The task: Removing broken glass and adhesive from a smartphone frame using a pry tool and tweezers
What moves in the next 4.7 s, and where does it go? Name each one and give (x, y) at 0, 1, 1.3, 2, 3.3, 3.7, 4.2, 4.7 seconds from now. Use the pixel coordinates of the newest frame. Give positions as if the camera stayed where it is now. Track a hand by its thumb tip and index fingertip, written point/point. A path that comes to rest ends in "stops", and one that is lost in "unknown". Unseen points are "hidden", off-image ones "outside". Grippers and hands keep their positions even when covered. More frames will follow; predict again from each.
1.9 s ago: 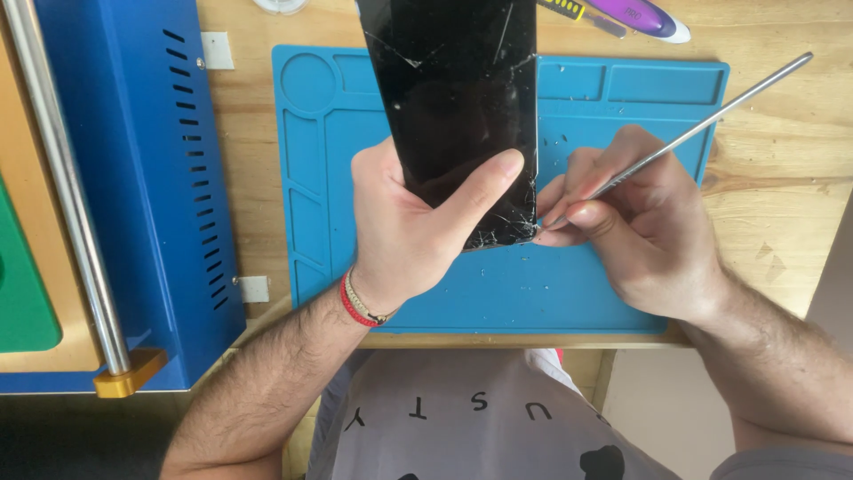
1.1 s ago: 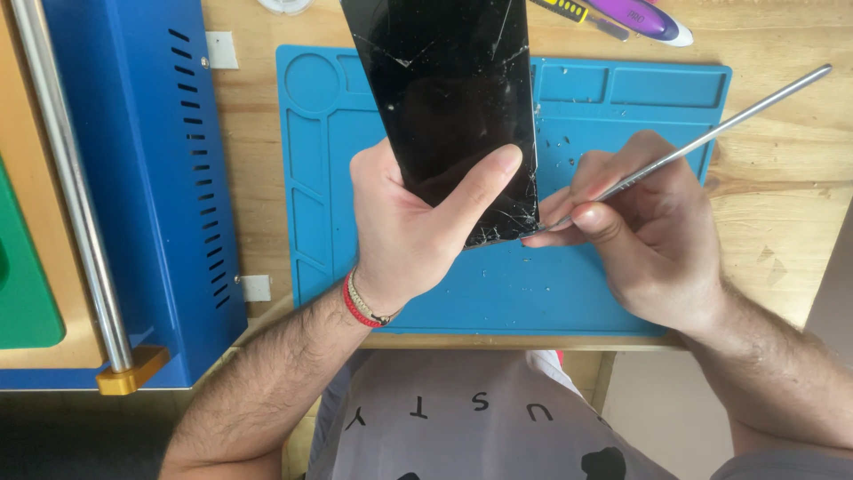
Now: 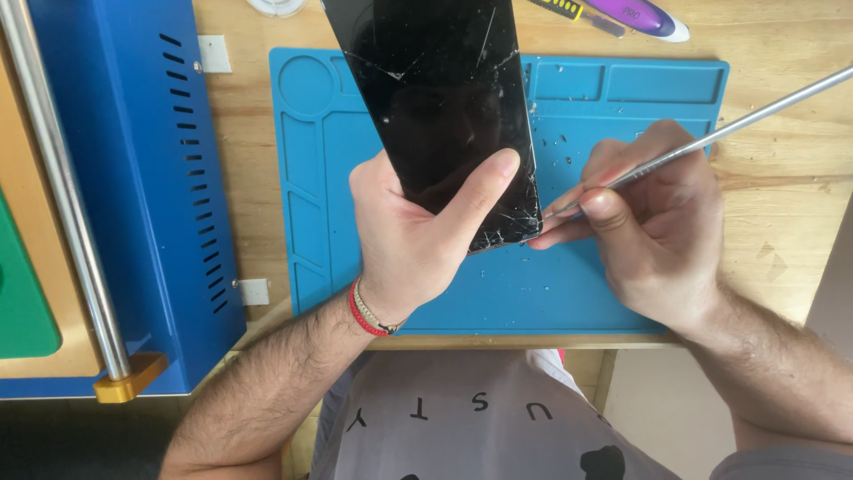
cracked black smartphone: (445, 101) (448, 102) (446, 101) (402, 88) (312, 250) stops
long metal scalpel pry tool: (697, 145) (697, 144) (694, 145) (746, 85) (744, 138) (761, 104) (730, 80) (712, 98)
left hand: (506, 156)/(475, 192) (512, 160)/(485, 199) (511, 158)/(468, 211) (472, 130)/(463, 134) (522, 245)/(487, 219) (536, 194)/(562, 198) (482, 208)/(489, 243) (494, 197)/(500, 157)
right hand: (587, 192)/(603, 176) (581, 194)/(600, 183) (582, 197)/(602, 188) (642, 145)/(645, 140) (762, 194)/(753, 190) (756, 182)/(735, 192) (680, 137)/(672, 139) (687, 140)/(683, 160)

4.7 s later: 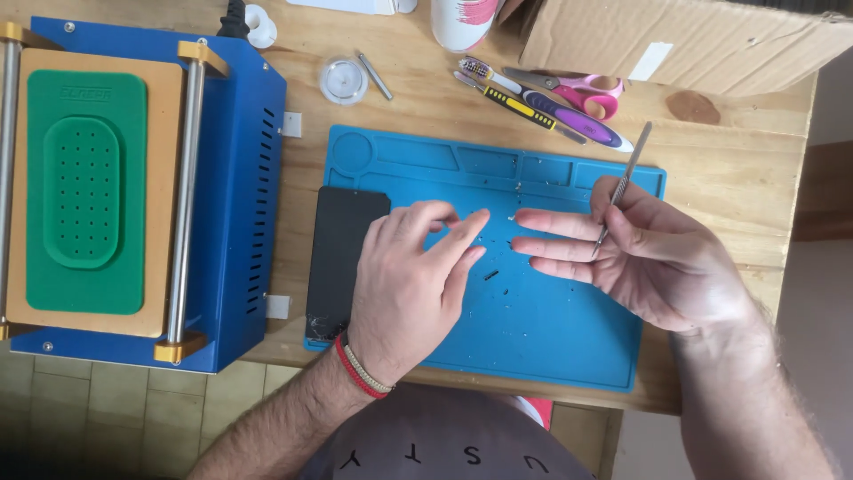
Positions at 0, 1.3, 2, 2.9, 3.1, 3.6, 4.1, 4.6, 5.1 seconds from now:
cracked black smartphone: (341, 263) (341, 263) (341, 263) (341, 263) (341, 263) (353, 262) (382, 264) (508, 223) (572, 164)
long metal scalpel pry tool: (621, 189) (620, 210) (705, 219) (733, 209) (718, 197) (687, 206) (686, 211) (652, 238) (609, 254)
left hand: (478, 244)/(484, 216) (525, 257)/(526, 264) (527, 260)/(512, 174) (440, 252)/(454, 175) (422, 294)/(321, 226) (388, 302)/(316, 231) (378, 289)/(358, 283) (475, 233)/(472, 219) (531, 183)/(529, 163)
right hand: (609, 215)/(606, 228) (556, 247)/(552, 242) (671, 266)/(663, 272) (654, 223)/(661, 223) (649, 204)/(648, 199) (626, 215)/(623, 206) (620, 224)/(617, 220) (616, 208)/(553, 206) (536, 269)/(560, 232)

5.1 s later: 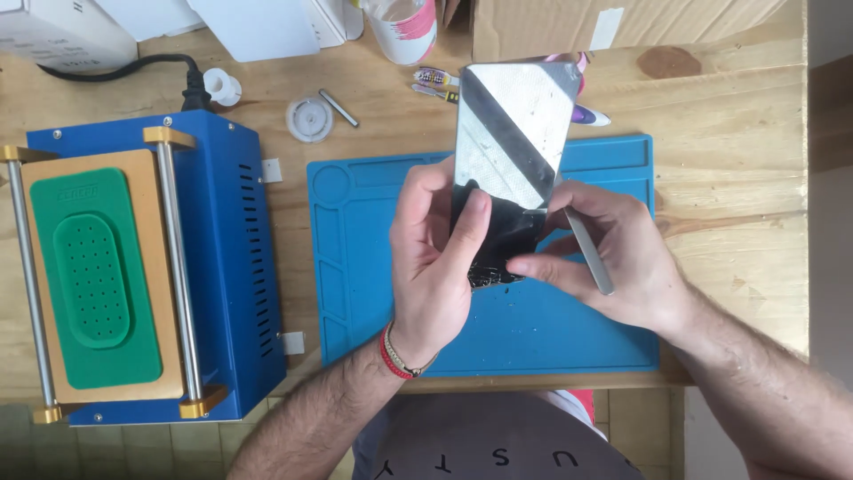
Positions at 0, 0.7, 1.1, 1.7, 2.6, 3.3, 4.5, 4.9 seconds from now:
cracked black smartphone: (510, 176) (436, 149) (532, 180) (523, 280) (488, 273) (483, 295) (472, 304) (474, 311)
long metal scalpel pry tool: (586, 245) (609, 188) (721, 167) (686, 125) (663, 159) (634, 171) (634, 148) (653, 136)
left hand: (479, 199)/(477, 177) (428, 181)/(405, 119) (340, 223)/(433, 162) (545, 267)/(557, 233) (527, 249)/(536, 231) (533, 276)/(524, 288) (528, 281)/(506, 294) (538, 293)/(489, 303)
right hand: (517, 273)/(535, 232) (587, 178)/(544, 164) (652, 155)/(620, 144) (764, 124)/(651, 89) (597, 198)/(596, 189) (559, 230)/(562, 227) (573, 210)/(581, 204) (577, 190)/(586, 175)

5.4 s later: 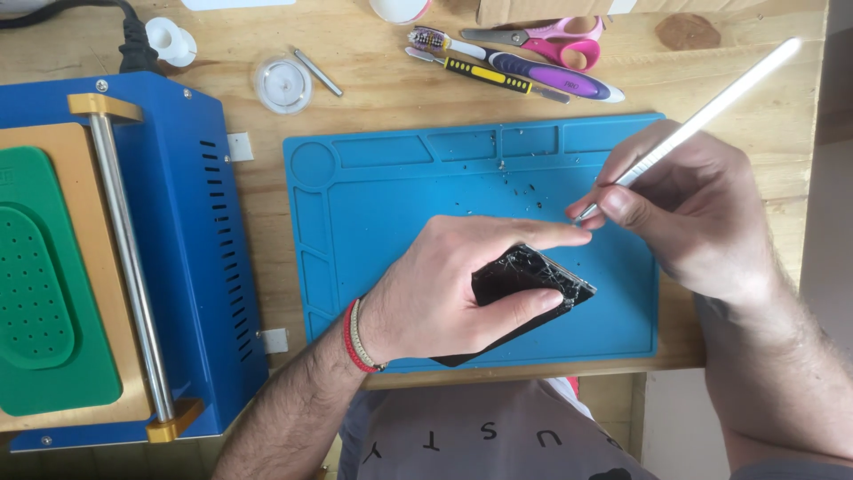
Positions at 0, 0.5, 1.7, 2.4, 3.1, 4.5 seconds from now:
cracked black smartphone: (513, 301) (521, 301) (503, 291) (503, 280) (501, 286) (485, 328)
long metal scalpel pry tool: (684, 133) (720, 109) (660, 169) (761, 146) (724, 149) (644, 175)
left hand: (560, 295)/(584, 238) (563, 288)/(589, 225) (549, 252)/(554, 173) (543, 243)/(547, 211) (546, 253)/(549, 244) (552, 303)/(491, 308)
right hand: (603, 195)/(604, 190) (648, 161)/(646, 154) (558, 221)/(599, 204) (610, 181)/(735, 185) (782, 120)/(651, 129) (584, 217)/(599, 208)

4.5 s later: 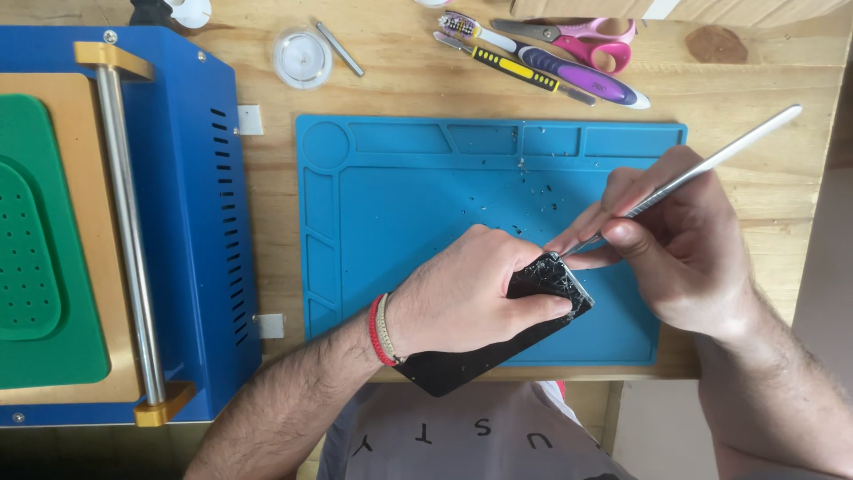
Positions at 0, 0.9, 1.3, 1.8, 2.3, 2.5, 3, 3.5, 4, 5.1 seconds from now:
cracked black smartphone: (496, 325) (515, 304) (523, 282) (522, 276) (530, 280) (527, 278) (525, 278) (522, 277) stops
long metal scalpel pry tool: (677, 181) (750, 127) (791, 134) (737, 167) (771, 184) (769, 183) (766, 183) (766, 189) (761, 188) (723, 164)
left hand: (566, 305)/(504, 306) (578, 271)/(555, 282) (569, 243)/(563, 242) (566, 228)/(570, 226) (575, 241)/(581, 235) (573, 240)/(571, 233) (571, 239)/(573, 232) (569, 235)/(557, 249) (564, 230)/(549, 250) (563, 227)/(553, 242)
right hand: (611, 219)/(627, 211) (695, 155)/(695, 150) (732, 155)/(735, 140) (616, 210)/(636, 194) (619, 224)/(649, 207) (620, 225)/(653, 209) (618, 224)/(657, 207) (613, 230)/(656, 211) (607, 227)/(648, 212) (595, 218)/(622, 203)

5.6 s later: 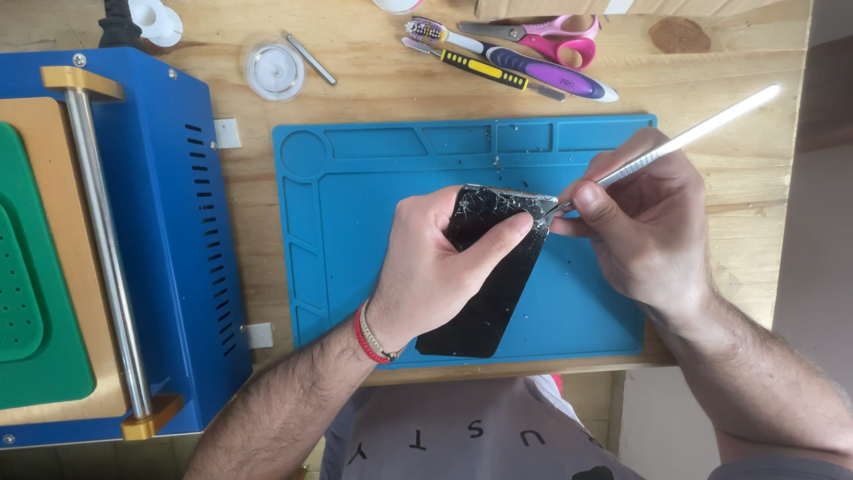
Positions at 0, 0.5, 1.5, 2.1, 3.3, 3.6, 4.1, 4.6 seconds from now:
cracked black smartphone: (485, 271) (478, 268) (476, 269) (479, 267) (483, 272) (482, 273) (463, 253) (480, 263)
long metal scalpel pry tool: (660, 152) (628, 143) (646, 143) (651, 144) (646, 143) (638, 145) (637, 141) (641, 148)
left hand: (528, 215)/(492, 252) (520, 206)/(485, 240) (520, 215)/(521, 215) (527, 215)/(527, 219) (533, 226)/(517, 245) (533, 226)/(519, 245) (496, 193)/(468, 230) (521, 213)/(496, 243)
right hand: (578, 191)/(591, 185) (561, 184)/(576, 186) (568, 188)/(586, 183) (570, 194)/(589, 188) (567, 210)/(589, 207) (564, 213)/(583, 211) (568, 192)/(537, 210) (540, 225)/(625, 207)

